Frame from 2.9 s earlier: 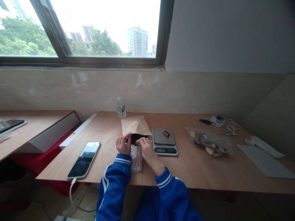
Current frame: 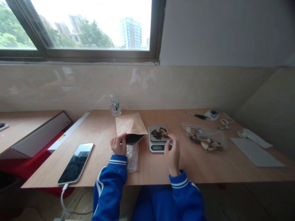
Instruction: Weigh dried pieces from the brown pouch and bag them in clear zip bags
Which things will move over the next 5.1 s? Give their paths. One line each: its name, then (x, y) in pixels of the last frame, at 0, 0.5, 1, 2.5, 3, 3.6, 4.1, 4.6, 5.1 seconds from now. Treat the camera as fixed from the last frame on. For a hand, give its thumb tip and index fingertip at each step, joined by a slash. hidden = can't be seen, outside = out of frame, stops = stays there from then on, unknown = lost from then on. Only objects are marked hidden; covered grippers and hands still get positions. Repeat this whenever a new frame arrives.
right hand: (167, 141)/(166, 135) (125, 135)/(123, 132) (130, 139)/(127, 138) unknown

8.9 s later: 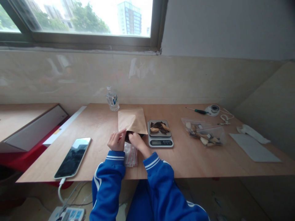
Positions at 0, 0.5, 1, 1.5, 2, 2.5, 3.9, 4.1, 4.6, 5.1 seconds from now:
single tan dried slice: hidden hidden hidden hidden hidden hidden (165, 123) (165, 123) (160, 121) (174, 122)
left hand: (125, 132)/(125, 130) (124, 131)/(124, 129) (124, 131)/(123, 130) (124, 131)/(123, 130) (115, 128)/(115, 128) stops

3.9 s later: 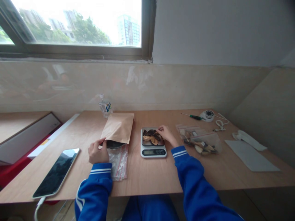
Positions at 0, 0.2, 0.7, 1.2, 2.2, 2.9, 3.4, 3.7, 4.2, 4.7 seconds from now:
brown paper pouch: (118, 129) (119, 129) (118, 129) (118, 128) (111, 130) (116, 127) stops
clear zip bag with red seal: hidden hidden hidden hidden hidden (112, 160) (130, 156) (141, 157) (139, 153) (138, 155)
single tan dried slice: (158, 131) (158, 131) (153, 130) (167, 130) (171, 144) (175, 145) stops
left hand: (105, 139)/(104, 138) (105, 140)/(104, 139) (105, 139)/(104, 138) (105, 140)/(104, 138) (92, 138)/(92, 139) (122, 157)/(120, 156) (139, 163)/(138, 167) (141, 162)/(142, 169) (133, 147)/(132, 158) (135, 148)/(135, 159)
right hand: (157, 129)/(158, 130) (157, 131)/(158, 131) (154, 128)/(155, 129) (168, 129)/(170, 131) (173, 146)/(171, 144) (176, 146)/(175, 144) (140, 163)/(138, 164) (147, 157)/(148, 163) (152, 140)/(154, 131) (158, 133)/(158, 131)

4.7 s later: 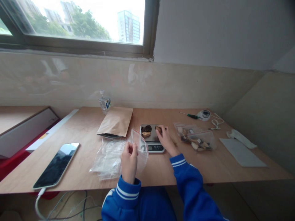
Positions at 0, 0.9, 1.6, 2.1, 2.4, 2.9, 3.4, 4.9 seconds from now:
clear zip bag with red seal: (138, 149) (136, 149) (137, 150) (138, 146) (139, 145) (145, 152) (148, 155) (150, 159)
bunch of dried brown pieces: (147, 131) (144, 132) (140, 141) (138, 144) (138, 143) (143, 154) (145, 157) (146, 159)
left hand: (135, 143)/(135, 152) (130, 145)/(133, 153) (133, 145)/(136, 152) (133, 146)/(138, 149) (132, 148)/(137, 149) (132, 146)/(134, 143) (135, 146)/(138, 146) (134, 152)/(134, 151)
right hand: (157, 130)/(157, 128) (142, 135)/(140, 130) (134, 142)/(138, 143) (145, 139)/(140, 140) (143, 149)/(148, 126) (158, 144)/(152, 143) (162, 146)/(157, 146) (170, 151)/(168, 149)

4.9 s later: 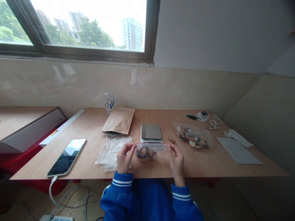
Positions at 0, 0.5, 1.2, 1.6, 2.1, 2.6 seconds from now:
left hand: (135, 146)/(135, 145) (138, 147)/(137, 146) (140, 148)/(140, 147) (139, 147)/(139, 147) (141, 149)/(141, 148) (142, 150)/(142, 148)
right hand: (168, 146)/(166, 145) (164, 147)/(164, 146) (161, 147)/(160, 146) (161, 148)/(161, 147) (159, 148)/(158, 148) (156, 149)/(155, 148)

